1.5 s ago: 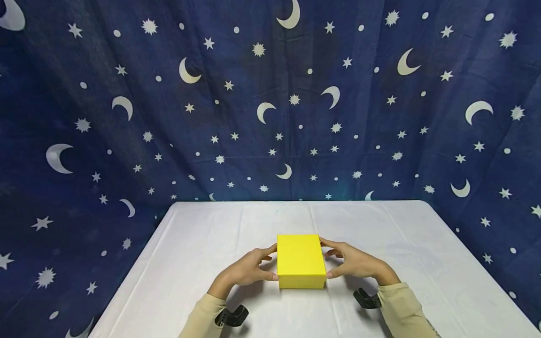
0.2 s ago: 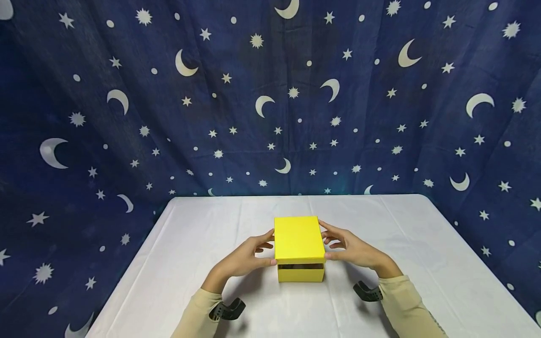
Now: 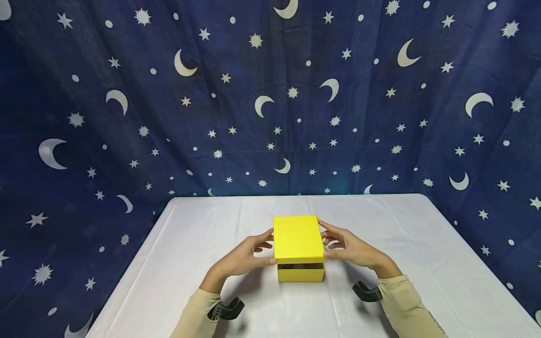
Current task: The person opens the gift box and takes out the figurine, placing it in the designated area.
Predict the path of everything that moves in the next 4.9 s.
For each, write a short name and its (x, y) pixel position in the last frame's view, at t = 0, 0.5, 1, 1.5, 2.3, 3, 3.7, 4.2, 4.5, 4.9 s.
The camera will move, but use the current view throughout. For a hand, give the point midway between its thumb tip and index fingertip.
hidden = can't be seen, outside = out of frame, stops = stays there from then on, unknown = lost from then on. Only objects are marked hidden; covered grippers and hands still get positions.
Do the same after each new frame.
yellow gift box lid: (298, 238) (297, 235) (292, 232) (291, 229) (291, 228) (292, 228) (295, 226) (296, 226) (295, 227) (292, 223)
left hand: (278, 244) (276, 238) (272, 233) (270, 234) (271, 232) (270, 231) (271, 230) (272, 231) (271, 229) (269, 224)
right hand: (322, 236) (318, 231) (314, 227) (313, 228) (315, 227) (316, 227) (317, 227) (320, 224) (317, 225) (318, 220)

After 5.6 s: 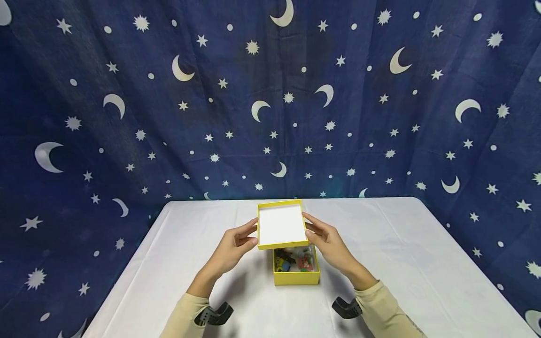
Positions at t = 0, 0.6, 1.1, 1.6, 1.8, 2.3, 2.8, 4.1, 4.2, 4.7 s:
yellow gift box lid: (281, 224) (269, 232) (255, 238) (241, 244) (236, 249) (225, 252) (220, 260) (219, 267) stops
left hand: (260, 230) (246, 236) (233, 243) (218, 249) (213, 252) (202, 257) (197, 263) (199, 272) stops
right hand: (306, 223) (292, 230) (280, 236) (266, 243) (260, 248) (247, 253) (240, 262) (238, 270) stops

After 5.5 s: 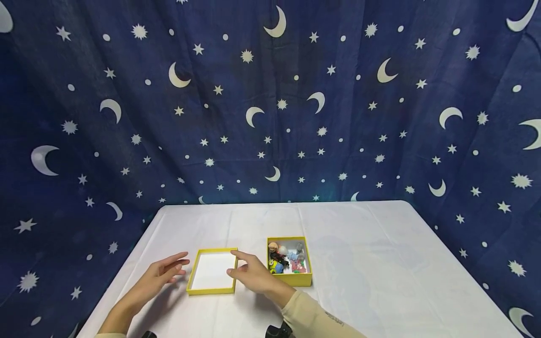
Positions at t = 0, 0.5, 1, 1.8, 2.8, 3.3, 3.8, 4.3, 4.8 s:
left hand: (185, 260) (193, 253) (210, 250) (241, 236) (265, 232) (272, 241) (275, 256) stops
right hand: (229, 263) (234, 257) (250, 252) (274, 240) (295, 227) (299, 227) (289, 240) (282, 252) (282, 254)

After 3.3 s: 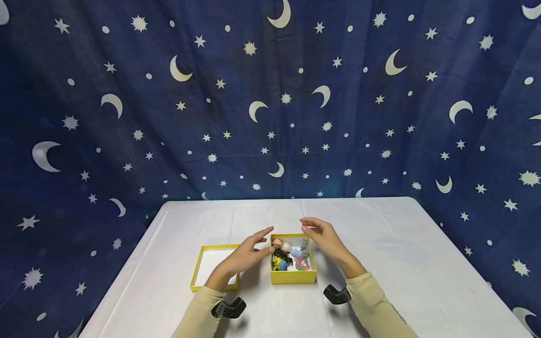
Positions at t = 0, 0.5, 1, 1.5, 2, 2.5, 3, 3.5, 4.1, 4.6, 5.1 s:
black-haired figurine in dark robe: (282, 255) (282, 255) (282, 255) (282, 255) (282, 255) (281, 255) (282, 255) (283, 252) (297, 230) (302, 224) (305, 219)
left hand: (275, 239) (279, 253) stops
right hand: (303, 224) (293, 238) (286, 249) (286, 251) (287, 255) (287, 257) (287, 255) (288, 250) (302, 229) (308, 222) (309, 215)

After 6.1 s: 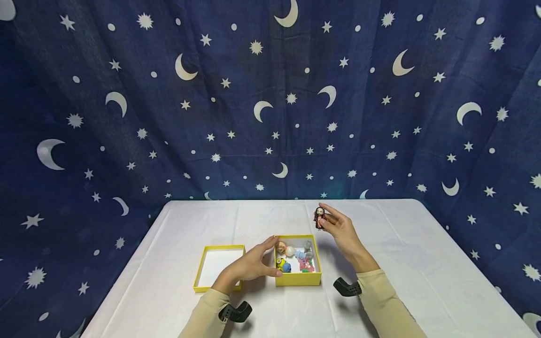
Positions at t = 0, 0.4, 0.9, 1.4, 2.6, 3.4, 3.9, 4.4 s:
black-haired figurine in dark robe: (320, 218) (321, 219) (324, 218) (327, 223) (328, 237) (326, 243) stops
right hand: (322, 212) (321, 217) (325, 217) (329, 223) (330, 235) (327, 243) stops

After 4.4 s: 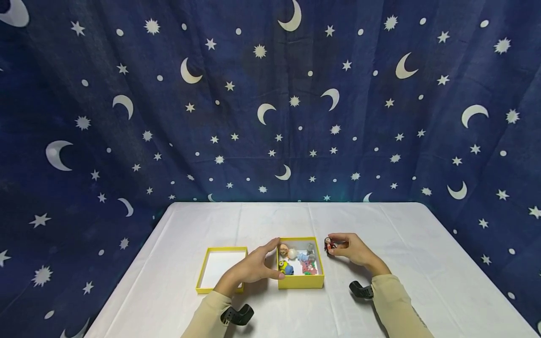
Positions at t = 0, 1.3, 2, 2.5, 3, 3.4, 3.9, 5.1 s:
right hand: (331, 245) (332, 233) (321, 234) (314, 239) (305, 245) (299, 251) (290, 259) (288, 267)

